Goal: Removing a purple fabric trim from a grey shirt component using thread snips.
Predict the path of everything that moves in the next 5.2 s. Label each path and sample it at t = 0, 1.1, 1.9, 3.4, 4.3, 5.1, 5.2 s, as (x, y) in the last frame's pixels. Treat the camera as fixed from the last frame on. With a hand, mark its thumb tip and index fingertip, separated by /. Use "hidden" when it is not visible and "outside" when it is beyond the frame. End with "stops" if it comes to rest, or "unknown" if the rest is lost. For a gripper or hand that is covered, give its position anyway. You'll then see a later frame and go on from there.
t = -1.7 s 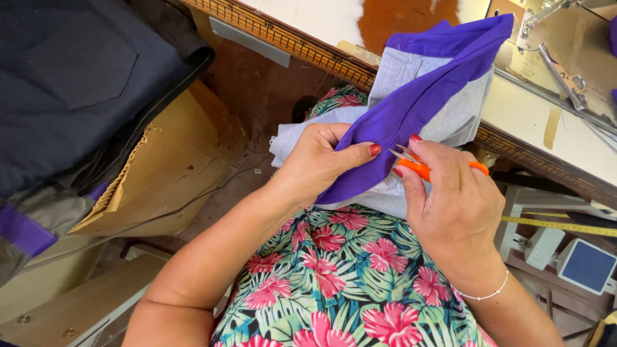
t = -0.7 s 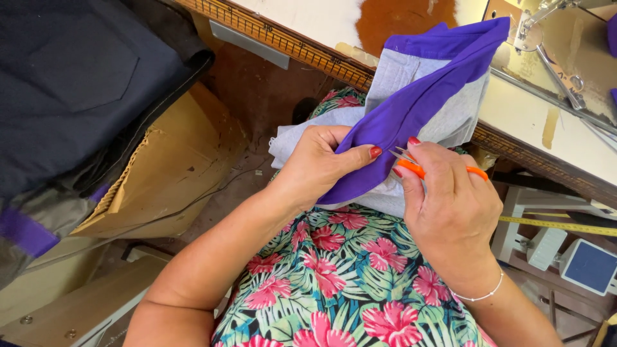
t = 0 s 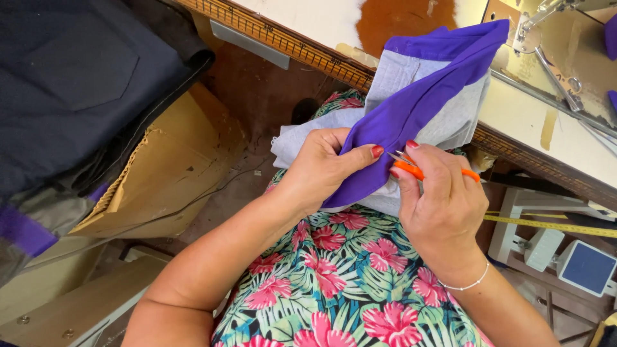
grey shirt piece with purple trim: (396, 124) (397, 128) (395, 132) (405, 140) (402, 139) (389, 136) (389, 137)
orange thread snips: (420, 171) (421, 173) (427, 178) (443, 177) (435, 175) (420, 170) (422, 168)
left hand: (381, 148)/(371, 161) (358, 158)/(367, 152) (382, 153)/(372, 168) (383, 158)/(381, 167) (379, 159)/(376, 170) (378, 162)/(381, 167) (372, 165)/(372, 170)
right hand: (399, 169)/(414, 148) (399, 173)/(412, 148) (410, 172)/(418, 154) (428, 174)/(434, 147) (420, 171)/(424, 147) (402, 172)/(411, 148) (410, 175)/(413, 146)

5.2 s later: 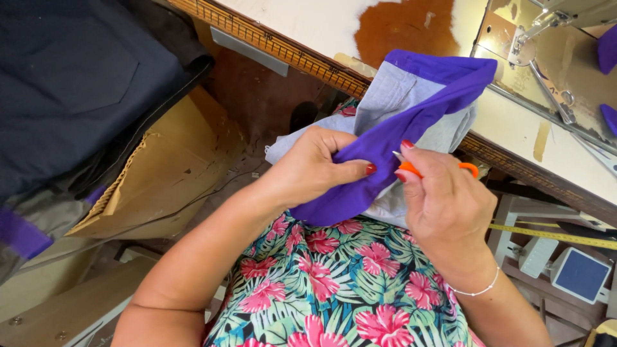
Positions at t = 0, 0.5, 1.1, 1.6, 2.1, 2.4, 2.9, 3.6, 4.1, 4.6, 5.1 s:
orange thread snips: (419, 169) (419, 160) (419, 166) (419, 166) (417, 167) (420, 160) (418, 182) (415, 179) (406, 171) (489, 128) (438, 144)
left hand: (371, 165)/(370, 170) (369, 149)/(359, 160) (375, 145)/(373, 154) (374, 146)/(369, 159) (375, 149)/(370, 162) (375, 155)/(376, 161) (372, 151)/(376, 159) (375, 154)/(373, 165) (372, 158)/(371, 166) (346, 135)/(355, 132) (368, 128)/(366, 134)
right hand: (408, 174)/(411, 147) (402, 156)/(408, 136) (400, 162)/(408, 140) (400, 160)/(408, 140) (397, 163)/(407, 141) (408, 158)/(411, 138) (401, 172)/(407, 155) (395, 172)/(405, 153) (393, 172)/(399, 150) (441, 120)/(454, 115) (419, 141)/(431, 107)

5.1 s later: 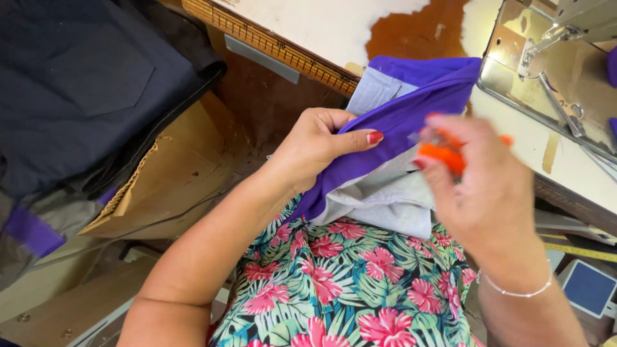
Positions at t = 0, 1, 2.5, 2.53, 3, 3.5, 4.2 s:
grey shirt piece with purple trim: (392, 143) (385, 144) (384, 141) (384, 141) (383, 143) (384, 145) (406, 153)
orange thread snips: (448, 154) (430, 166) (426, 168) (426, 169) (422, 167) (420, 166) (508, 131)
left hand: (380, 137)/(377, 142) (374, 143)/(373, 149) (375, 134)/(374, 150) (375, 134)/(373, 150) (376, 138)/(377, 151) (378, 138)/(378, 154) (385, 154)/(381, 129)
right hand: (430, 151)/(443, 118) (408, 160)/(427, 142) (405, 165)/(425, 146) (405, 165)/(423, 146) (402, 165)/(417, 145) (398, 165)/(418, 143) (451, 125)/(473, 116)

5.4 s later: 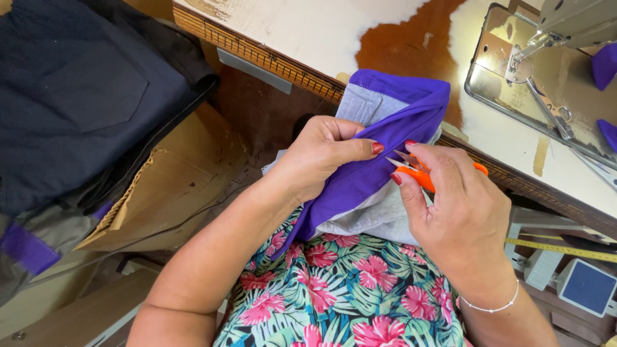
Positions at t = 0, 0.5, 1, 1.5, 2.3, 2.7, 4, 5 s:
orange thread snips: (423, 174) (420, 171) (433, 164) (430, 171) (426, 170) (427, 168) (438, 163) (434, 164)
left hand: (380, 147)/(378, 155) (381, 147)/(379, 155) (385, 143)/(380, 153) (386, 143)/(379, 153) (386, 146)/(381, 155) (387, 146)/(381, 155) (389, 135)/(386, 146) (388, 136)/(384, 147)
right hand: (404, 169)/(415, 148) (398, 169)/(411, 146) (413, 159)/(429, 136) (408, 166)/(424, 141) (403, 168)/(423, 145) (402, 168)/(423, 144) (416, 158)/(432, 135) (411, 161)/(427, 136)

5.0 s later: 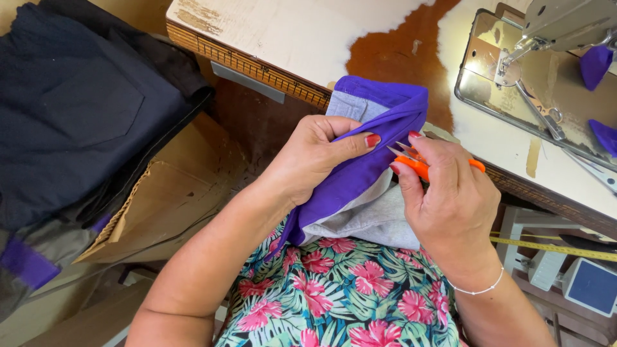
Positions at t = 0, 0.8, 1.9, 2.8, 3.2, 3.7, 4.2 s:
grey shirt piece with purple trim: (361, 165) (362, 169) (363, 166) (396, 155) (378, 156) stops
orange thread snips: (423, 166) (418, 161) (426, 77) (540, 28) (428, 155) (419, 161) (426, 161)
left hand: (378, 139)/(374, 151) (379, 147)/(377, 152) (405, 98)/(387, 133) (383, 151)/(370, 155) (373, 140)/(379, 145) stops
right hand: (401, 163)/(416, 139) (410, 165)/(420, 139) (393, 94)/(390, 74) (500, 19)/(528, 7) (410, 156)/(426, 130) (403, 158)/(408, 136) (416, 156)/(418, 133)

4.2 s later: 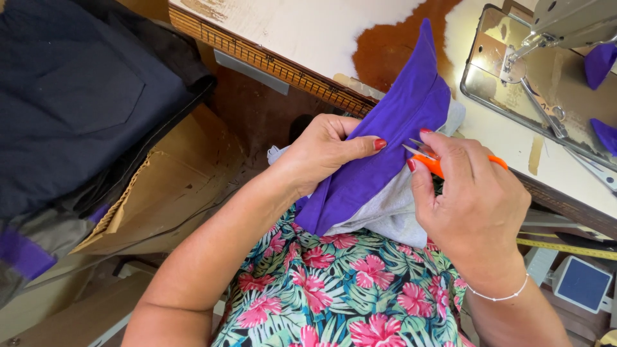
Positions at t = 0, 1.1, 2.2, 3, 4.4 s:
orange thread snips: (435, 162) (429, 167) (420, 163) (429, 156) (431, 156)
left hand: (384, 143)/(389, 144) (384, 146)/(389, 151) (386, 145)/(382, 155) (382, 145)/(396, 139) (391, 140)/(393, 144)
right hand: (425, 157)/(427, 133) (417, 161)/(419, 141) (401, 164)/(417, 139) (408, 153)/(422, 130) (410, 156)/(423, 133)

